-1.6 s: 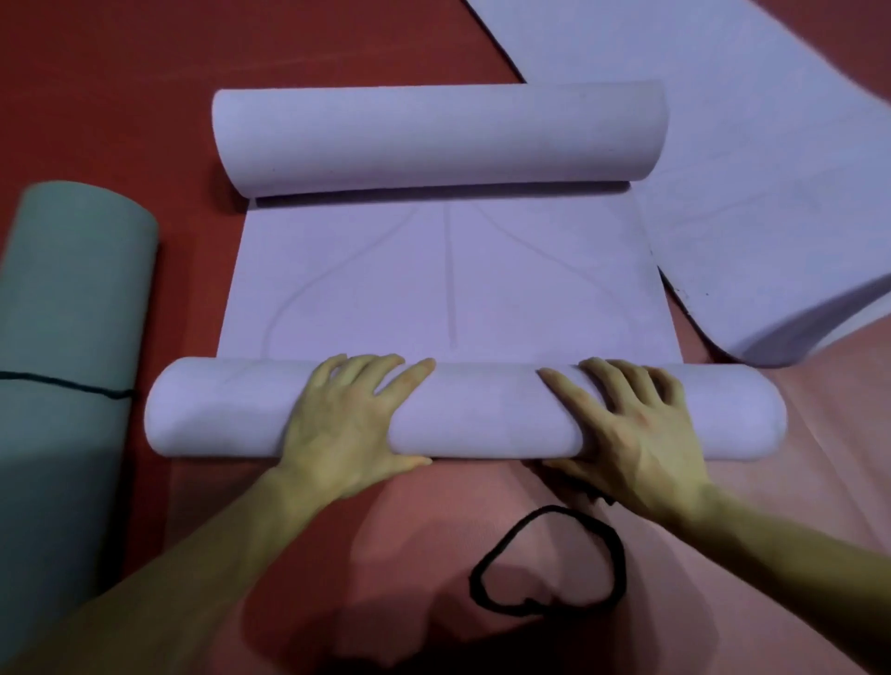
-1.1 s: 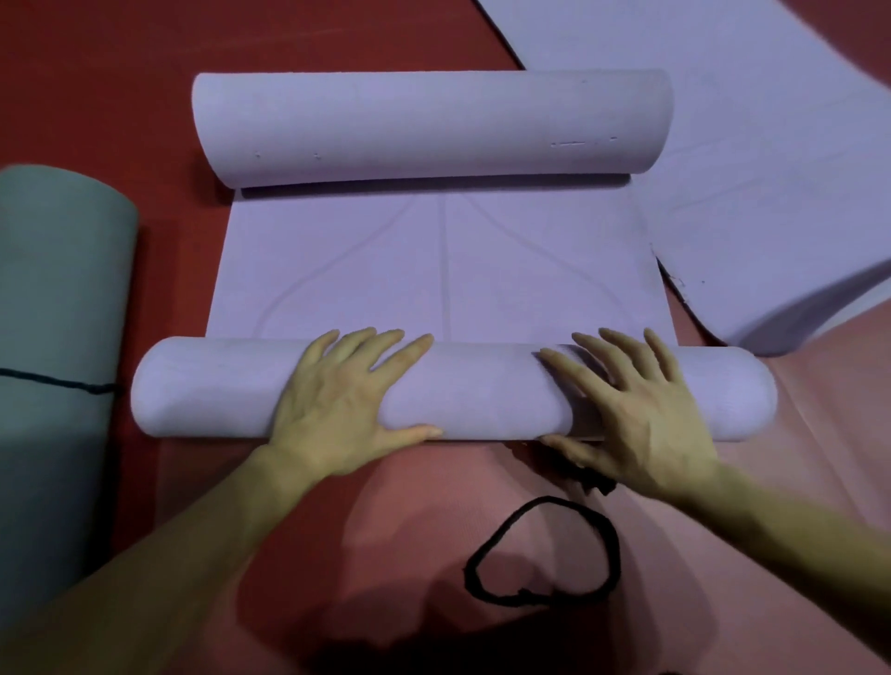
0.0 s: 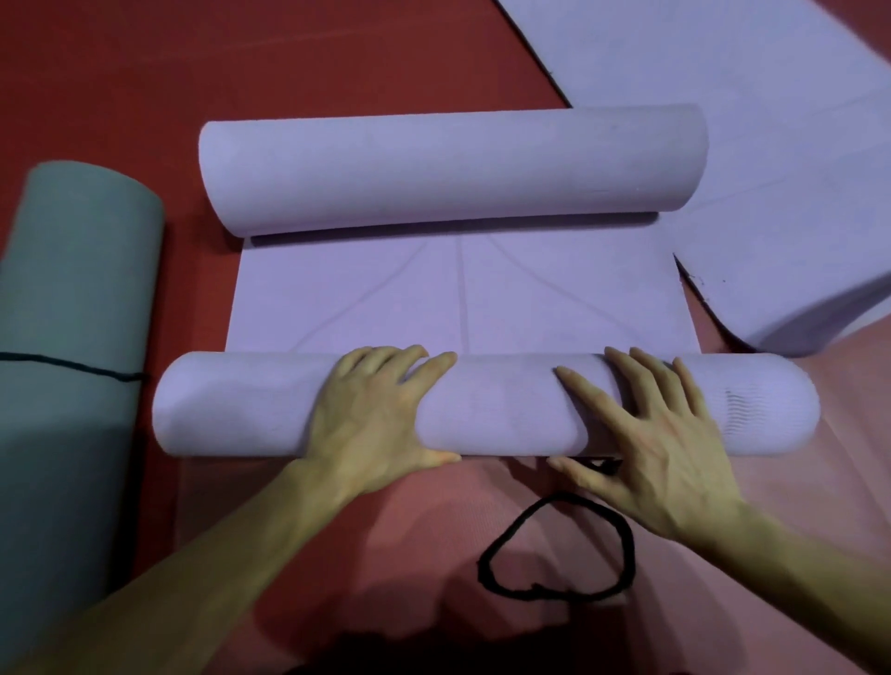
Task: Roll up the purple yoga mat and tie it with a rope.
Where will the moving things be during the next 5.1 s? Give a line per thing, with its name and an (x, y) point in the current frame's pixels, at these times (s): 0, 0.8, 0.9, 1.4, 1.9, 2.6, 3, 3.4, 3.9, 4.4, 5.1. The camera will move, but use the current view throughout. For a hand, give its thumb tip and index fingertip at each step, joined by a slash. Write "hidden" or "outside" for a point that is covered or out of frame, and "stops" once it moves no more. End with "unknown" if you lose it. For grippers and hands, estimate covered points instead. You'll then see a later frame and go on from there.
purple yoga mat: (480, 383) (479, 334) (480, 329) (470, 345) (465, 380) (467, 341) (466, 324) (474, 372) (473, 376) (467, 340) (464, 321)
left hand: (457, 454)/(441, 357) (466, 396)/(450, 305) (459, 400)/(448, 295) (461, 411)/(448, 310) (457, 448)/(450, 340) (474, 377)/(460, 302) (460, 402)/(457, 292) (470, 442)/(466, 338) (494, 358)/(473, 295) (474, 368)/(444, 291) (458, 395)/(444, 279)
right hand: (557, 451)/(569, 364) (528, 391)/(545, 307) (526, 379)/(544, 297) (541, 413)/(553, 326) (525, 452)/(544, 357) (519, 404)/(543, 317) (523, 375)/(541, 291) (527, 440)/(552, 349) (524, 425)/(548, 347) (527, 316)/(530, 268) (535, 333)/(545, 281)

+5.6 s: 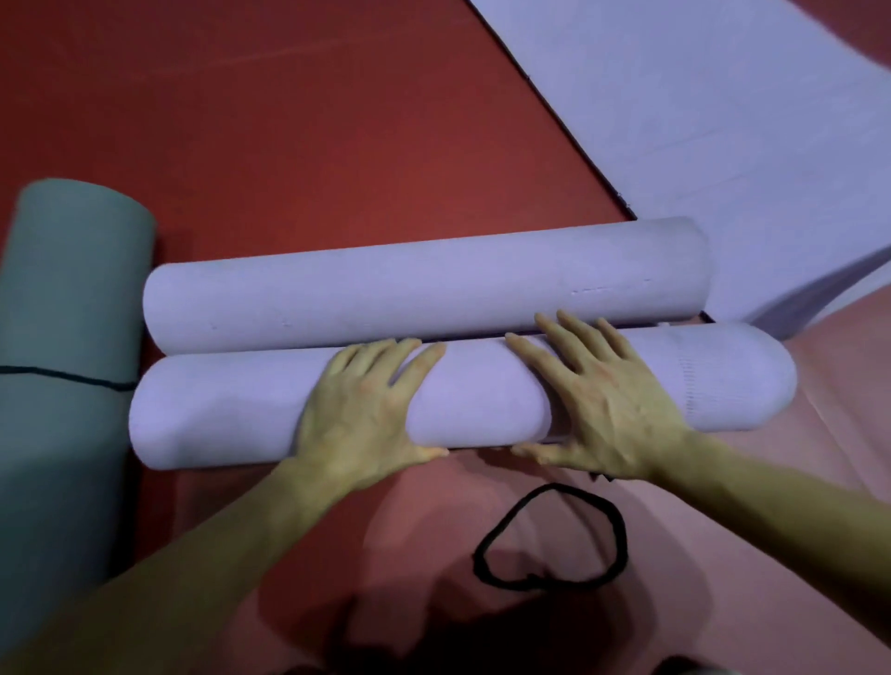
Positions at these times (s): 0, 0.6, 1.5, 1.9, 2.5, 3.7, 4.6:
purple yoga mat: (462, 379) (457, 358) (450, 326) (455, 332) (467, 376) (465, 310) (450, 364)
left hand: (444, 447)/(428, 347) (453, 361)/(423, 320) (443, 392)/(423, 282) (433, 406)/(420, 297) (451, 423)/(441, 316) (451, 300)/(435, 250) (456, 382)/(427, 316)
right hand: (512, 445)/(517, 339) (497, 395)/(508, 315) (490, 335)/(512, 259) (505, 390)/(512, 287) (504, 423)/(525, 327) (500, 365)/(508, 277) (500, 436)/(507, 331)

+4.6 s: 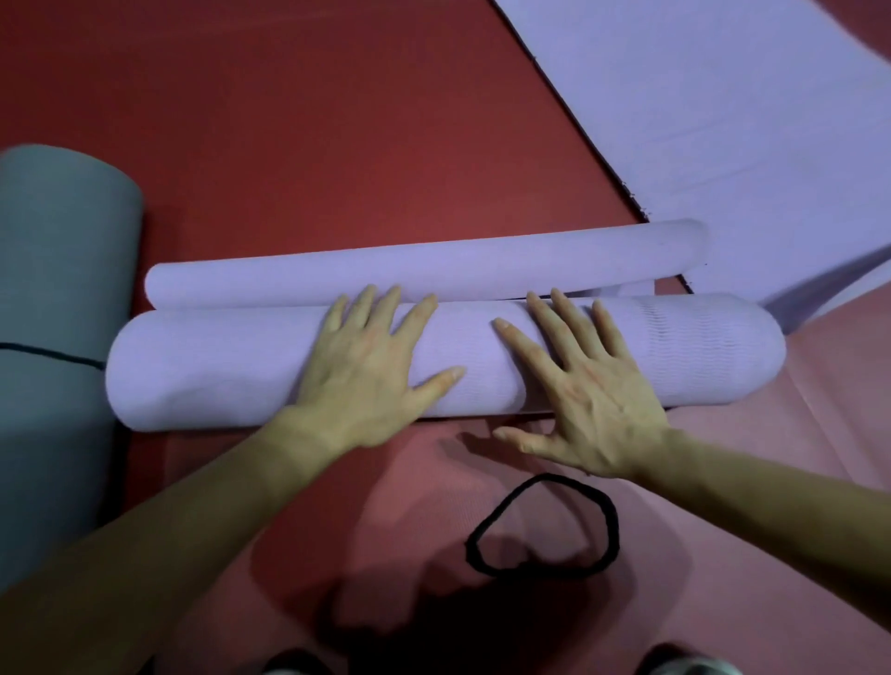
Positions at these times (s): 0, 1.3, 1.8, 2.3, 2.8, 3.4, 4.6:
purple yoga mat: (448, 351) (443, 295) (429, 319) (418, 302) (415, 291) (436, 256) hidden
black rope loop: (544, 527) (544, 527) (544, 527) (544, 527) (529, 484) (743, 172) hidden
left hand: (454, 369)/(425, 301) (451, 360)/(448, 241) (445, 367)/(436, 256) (469, 355)/(472, 237) (462, 353)/(479, 220) (462, 323)/(460, 194) unknown
right hand: (497, 425)/(508, 318) (491, 311)/(506, 223) (510, 350)/(521, 269) (513, 423)/(519, 395) (533, 446)/(536, 433) (714, 147)/(782, 120) unknown

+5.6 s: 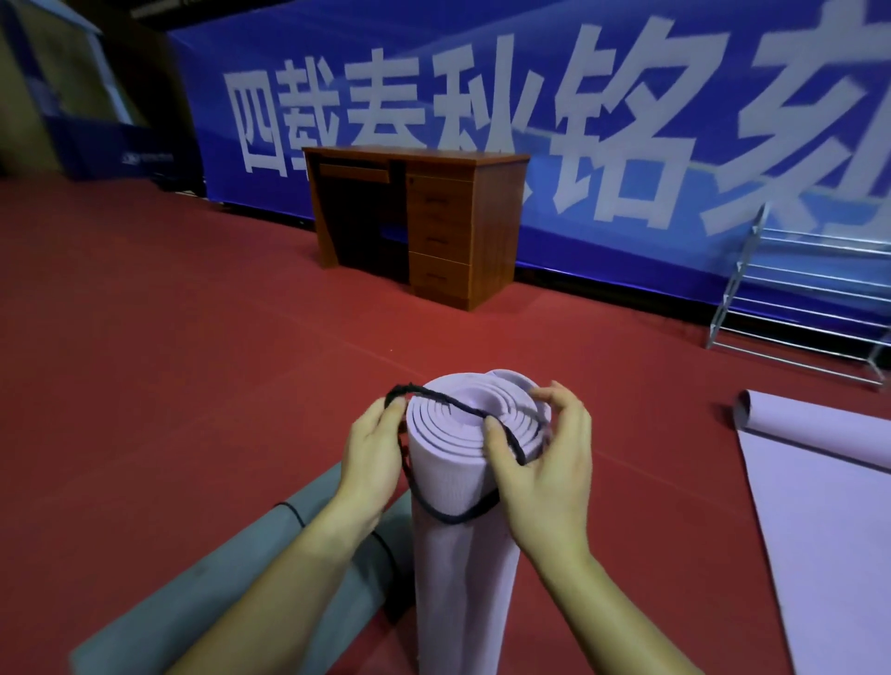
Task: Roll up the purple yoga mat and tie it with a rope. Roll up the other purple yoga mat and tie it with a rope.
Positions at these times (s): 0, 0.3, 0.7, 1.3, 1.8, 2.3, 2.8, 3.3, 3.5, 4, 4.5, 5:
purple yoga mat: (466, 522) (463, 524) (456, 536) (464, 519) (459, 511) (489, 588) (458, 666) (463, 655) (454, 654) stops
black rope loop: (454, 452) (463, 447) (458, 533) (457, 584) (451, 595) (492, 562) (469, 638) (487, 656) (464, 609) stops
purple yoga mat: (828, 529) (828, 529) (828, 529) (828, 529) (828, 529) (828, 529) (828, 529) (828, 529) (828, 529) (828, 529) outside outside
left hand: (403, 399)/(423, 404) (417, 387)/(423, 406) (414, 404)/(423, 417) (426, 535)/(414, 482) (442, 585)/(419, 510) (488, 530)/(468, 521) (454, 621)/(447, 602) (495, 617)/(515, 589) (534, 613)/(551, 587) outside outside outside
right hand: (491, 422)/(523, 399) (512, 414)/(519, 433) (515, 406)/(502, 420) (483, 539)/(491, 490) (451, 582)/(475, 500) (497, 520)/(502, 552) (464, 626)/(494, 625) (501, 643)/(531, 615) (542, 637)/(570, 612) outside outside outside

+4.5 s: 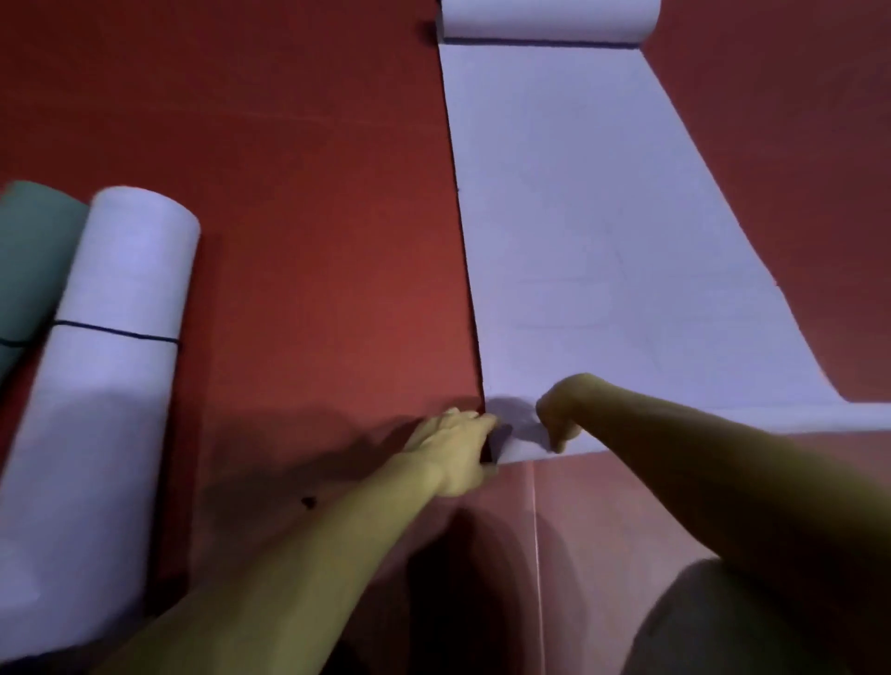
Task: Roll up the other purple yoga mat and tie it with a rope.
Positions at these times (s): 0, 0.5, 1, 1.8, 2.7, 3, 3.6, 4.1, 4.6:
purple yoga mat: (592, 209) (558, 297) (477, 378) (463, 397) (477, 382) (473, 388) (461, 407) (451, 425) (455, 412)
left hand: (497, 464)/(498, 419) (386, 450)/(374, 444) (319, 532)/(307, 517) (365, 529)/(369, 507) (376, 462)/(375, 462) (358, 496)/(367, 464) unknown
right hand: (549, 450)/(557, 430) (521, 480)/(512, 449) (540, 571)/(531, 534) (515, 548)/(513, 522) (524, 497)/(526, 479) (529, 516)/(528, 479) unknown

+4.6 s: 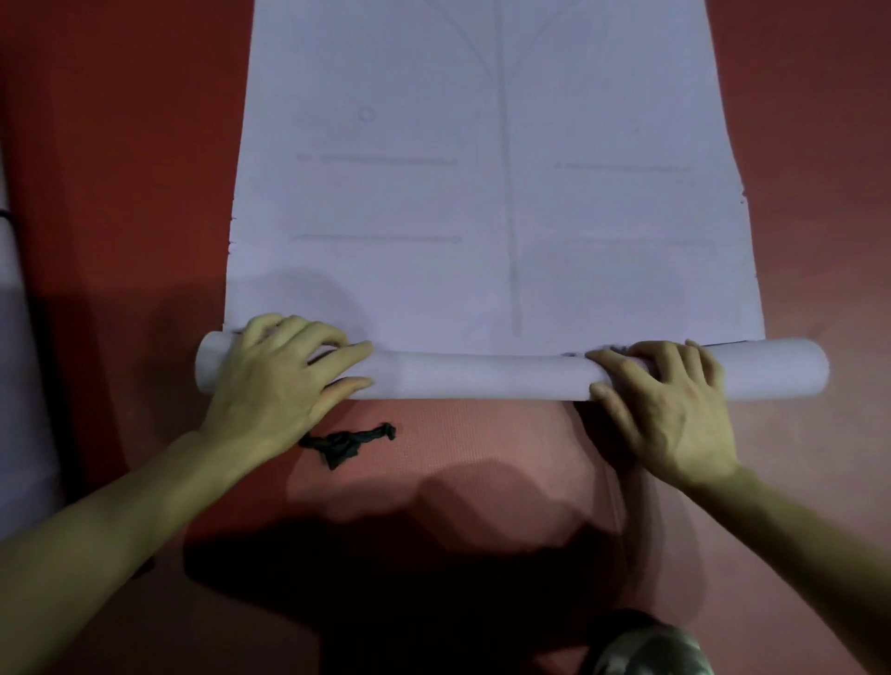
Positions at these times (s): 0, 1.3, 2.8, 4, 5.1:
purple yoga mat: (504, 202) (498, 226) (498, 226) (492, 242) (484, 193)
left hand: (360, 369)/(359, 340) (346, 411)/(337, 369) (342, 390)/(332, 324) (343, 457)/(341, 387) (373, 374)/(348, 299)
right hand: (601, 380)/(602, 349) (648, 398)/(642, 358) (648, 380)/(656, 346) (620, 449)/(644, 382) (588, 349)/(608, 294)

